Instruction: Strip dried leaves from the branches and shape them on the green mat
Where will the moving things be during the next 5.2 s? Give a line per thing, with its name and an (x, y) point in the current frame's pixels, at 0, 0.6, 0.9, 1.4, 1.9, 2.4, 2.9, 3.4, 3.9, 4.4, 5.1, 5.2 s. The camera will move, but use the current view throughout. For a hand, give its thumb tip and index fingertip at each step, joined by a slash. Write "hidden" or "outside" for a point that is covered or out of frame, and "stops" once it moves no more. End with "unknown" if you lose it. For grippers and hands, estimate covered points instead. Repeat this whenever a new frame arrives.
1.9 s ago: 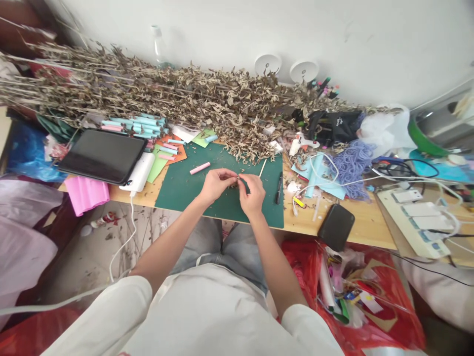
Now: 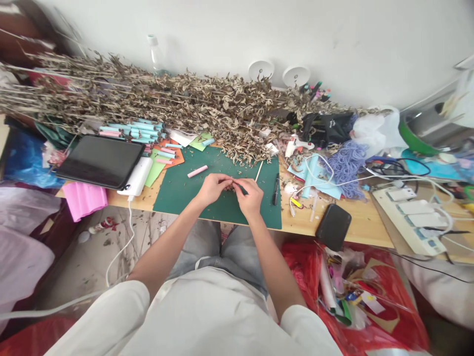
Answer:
left hand: (235, 181)/(235, 183) (234, 182)/(236, 184) (233, 183)/(235, 185) (233, 180)/(236, 183) (232, 181)/(236, 184) (233, 181)/(235, 183) (225, 175)/(227, 182) (231, 188)/(230, 178) (234, 189)/(235, 173) (222, 181)/(225, 175) (226, 142)/(233, 142) (227, 141)/(237, 141)
right hand: (236, 183)/(232, 181) (238, 183)/(235, 182) (238, 184)/(235, 185) (239, 183)/(237, 182) (237, 183)/(234, 183) (240, 182)/(236, 182) (239, 182)/(237, 182) (248, 176)/(241, 169) (244, 172)/(236, 170) (235, 153)/(234, 147) (239, 144)/(240, 141) (236, 147)/(235, 144)

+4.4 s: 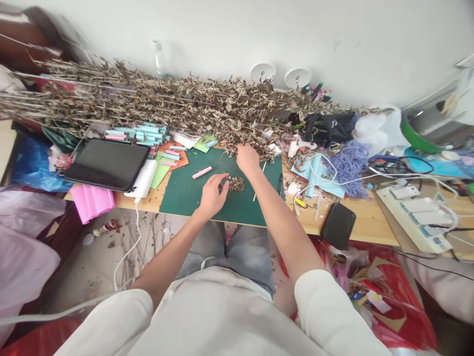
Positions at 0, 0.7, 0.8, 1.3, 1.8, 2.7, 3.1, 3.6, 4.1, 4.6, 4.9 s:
handful of dried leaves: hidden (240, 151) (239, 152) (245, 152) (243, 160) (240, 164) (238, 168) (238, 169) stops
left hand: (227, 182)/(230, 176) (230, 144)/(237, 143) (230, 142)/(240, 142) (236, 142)/(242, 138) (239, 148)/(243, 145) (232, 152)/(238, 148) (233, 153)/(235, 151) (227, 156)/(237, 151) (232, 157)/(237, 151) (233, 159)/(237, 150) (229, 161)/(236, 153)
right hand: (238, 154)/(237, 148) (243, 145)/(244, 142) (240, 148)/(239, 145) (259, 141)/(252, 135) (272, 138)/(263, 130) (269, 153)/(267, 149) (244, 171)/(240, 170) (244, 167)/(241, 167) (243, 174)/(241, 174) (240, 172)/(246, 158) (235, 175)/(236, 163)

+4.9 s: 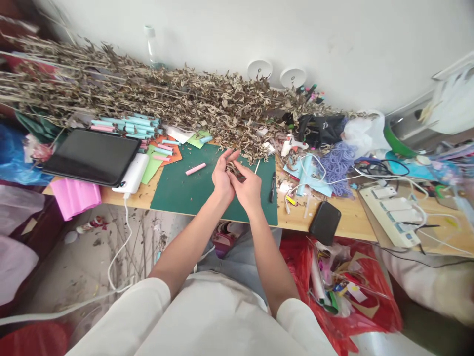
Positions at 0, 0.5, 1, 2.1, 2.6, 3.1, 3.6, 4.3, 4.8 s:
left hand: (223, 157)/(230, 150) (227, 156)/(233, 151) (230, 153)/(234, 151) (232, 173)/(230, 170) (233, 178)/(231, 175) (236, 170)/(234, 170) (234, 175)/(232, 171) (237, 177)/(236, 174) (236, 177)/(235, 175)
right hand: (229, 172)/(230, 160) (230, 172)/(229, 161) (239, 166)/(235, 157) (234, 175)/(230, 171) (236, 178)/(231, 177) (233, 177)/(231, 176) (235, 177)/(233, 174) stops

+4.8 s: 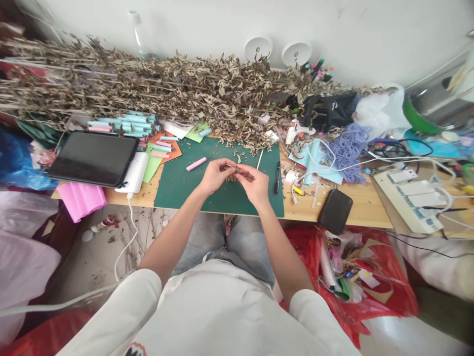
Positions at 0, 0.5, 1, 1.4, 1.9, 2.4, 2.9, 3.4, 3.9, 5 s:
right hand: (237, 174)/(236, 166) (239, 174)/(235, 174) (241, 172)/(238, 169) (242, 171)/(237, 171) (246, 171)/(242, 170) (242, 170)/(239, 170) (247, 168)/(243, 167) (239, 168)/(238, 165) (239, 170)/(237, 169) (243, 170)/(239, 170)

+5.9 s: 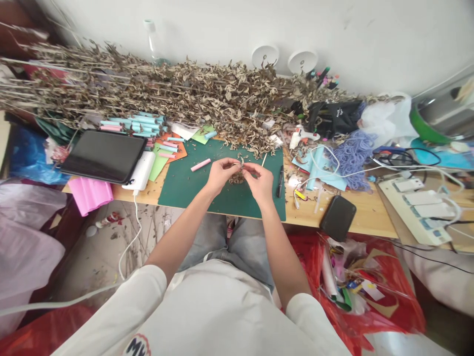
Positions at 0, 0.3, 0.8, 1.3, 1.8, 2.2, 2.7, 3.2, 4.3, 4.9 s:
left hand: (242, 167)/(240, 164) (244, 169)/(241, 165) (241, 172)/(241, 170) (242, 167)/(241, 164) (243, 171)/(241, 167) (242, 171)/(243, 168) (247, 169)/(244, 166) (245, 173)/(244, 172) (244, 173)/(246, 172) (244, 168)/(244, 168)

